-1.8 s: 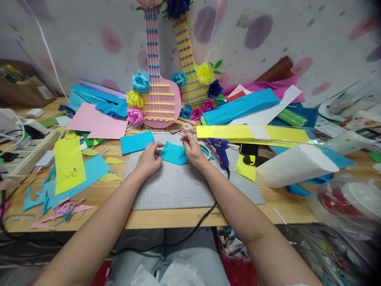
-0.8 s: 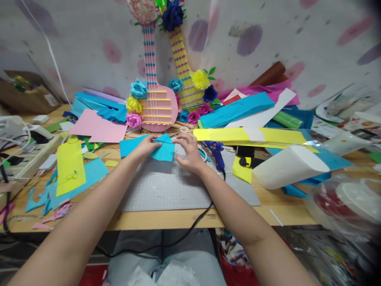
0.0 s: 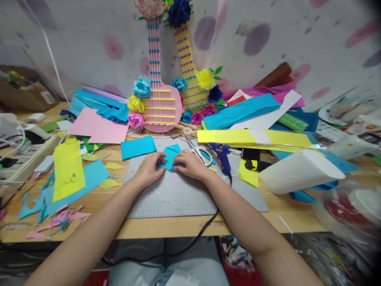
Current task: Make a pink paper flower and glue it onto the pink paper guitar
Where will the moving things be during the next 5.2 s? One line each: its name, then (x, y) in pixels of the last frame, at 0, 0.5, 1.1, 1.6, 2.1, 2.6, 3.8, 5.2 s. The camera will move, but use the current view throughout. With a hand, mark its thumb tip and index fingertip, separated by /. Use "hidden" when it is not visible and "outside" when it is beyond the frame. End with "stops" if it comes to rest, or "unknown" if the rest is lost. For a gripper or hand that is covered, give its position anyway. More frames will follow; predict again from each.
left hand: (164, 168)/(167, 158) (163, 168)/(166, 159) (163, 168)/(167, 162) (169, 164)/(168, 164) (169, 165)/(169, 162) (169, 166)/(169, 162) (154, 165)/(162, 158) (172, 164)/(171, 160)
right hand: (174, 168)/(173, 167) (172, 162)/(175, 162) (172, 161)/(175, 163) (172, 161)/(176, 162) (173, 161)/(176, 158) (178, 161)/(178, 150) (176, 157)/(174, 150) (180, 165)/(176, 165)

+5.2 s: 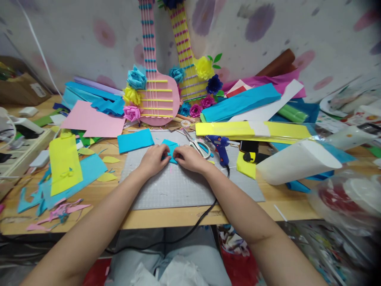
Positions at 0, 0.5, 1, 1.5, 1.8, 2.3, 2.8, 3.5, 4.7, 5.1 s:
left hand: (170, 158)/(169, 154) (171, 158)/(168, 157) (171, 159)/(169, 158) (170, 159)/(169, 158) (170, 158)/(169, 158) (167, 160)/(168, 158) (167, 159)/(168, 158) (173, 163)/(169, 158) (159, 134)/(156, 129) (168, 144)/(169, 134)
right hand: (178, 158)/(174, 159) (174, 160)/(174, 159) (177, 158)/(174, 159) (175, 157)/(174, 159) (171, 161)/(173, 158) (172, 163)/(174, 158) (174, 164)/(174, 159) (175, 166)/(175, 159) (186, 138)/(184, 141) (185, 138)/(184, 140)

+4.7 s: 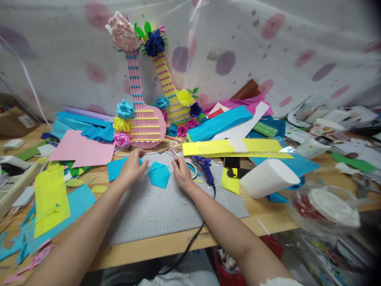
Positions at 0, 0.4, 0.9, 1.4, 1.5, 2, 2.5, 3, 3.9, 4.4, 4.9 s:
small folded blue paper sheet: (159, 175) (161, 177) (163, 182) (164, 183) (163, 182) (166, 185) (156, 173) (155, 176) (157, 174) stops
left hand: (148, 160)/(145, 155) (158, 167)/(159, 157) (158, 172)/(161, 168) (154, 173)/(154, 173) (154, 174)/(155, 171) (158, 174)/(157, 173) (151, 172)/(144, 173) (146, 183)/(148, 170) (153, 182)/(152, 180) (153, 178)/(151, 179) (154, 178)/(150, 179)
right hand: (174, 162)/(173, 165) (173, 162)/(172, 164) (173, 164)/(172, 165) (172, 169)/(168, 167) (173, 170)/(167, 168) (175, 169)/(169, 166) (171, 176)/(164, 170) (168, 177)/(166, 177) (166, 179)/(166, 176) (166, 176)/(167, 172) (166, 175)/(167, 172)

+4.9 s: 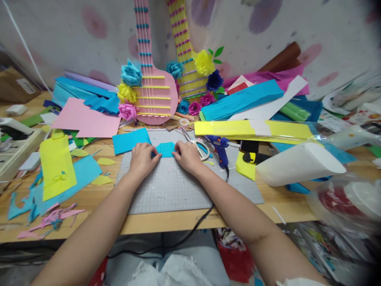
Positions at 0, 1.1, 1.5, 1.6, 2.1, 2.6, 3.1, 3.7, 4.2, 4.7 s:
left hand: (161, 154)/(157, 155) (169, 154)/(163, 153) (160, 155)/(162, 152) (157, 155)/(162, 152) (156, 155)/(162, 152) (164, 153)/(162, 152) (166, 155)/(162, 150) (171, 145)/(171, 139) (170, 144)/(169, 140) (164, 142)/(155, 143)
right hand: (174, 152)/(175, 150) (172, 153)/(174, 151) (172, 154)/(174, 150) (172, 154)/(174, 150) (176, 155)/(176, 147) (174, 153)/(176, 140) (178, 154)/(178, 142) (188, 148)/(180, 142) (188, 148)/(182, 140) (174, 145)/(178, 142)

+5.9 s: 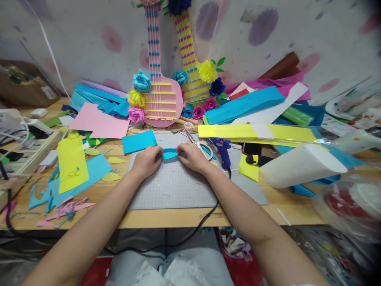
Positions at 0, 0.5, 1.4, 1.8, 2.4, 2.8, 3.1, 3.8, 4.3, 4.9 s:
left hand: (159, 158)/(163, 155) (162, 158)/(162, 154) (162, 155)/(158, 143) (163, 155)/(162, 150) (168, 155)/(167, 154) (167, 155)/(167, 153) (162, 155)/(167, 153) (160, 153)/(164, 149) (166, 152)/(163, 151) (166, 155)/(167, 149)

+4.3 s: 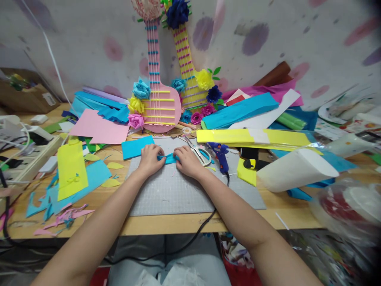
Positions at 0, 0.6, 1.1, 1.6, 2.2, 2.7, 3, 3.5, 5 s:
left hand: (165, 157)/(163, 156) (166, 160)/(167, 155) (166, 159)/(166, 153) (164, 160)/(166, 159) (162, 162)/(167, 161) (162, 165)/(167, 163) (165, 165)/(167, 163) (169, 165)/(169, 160) (162, 162)/(161, 168)

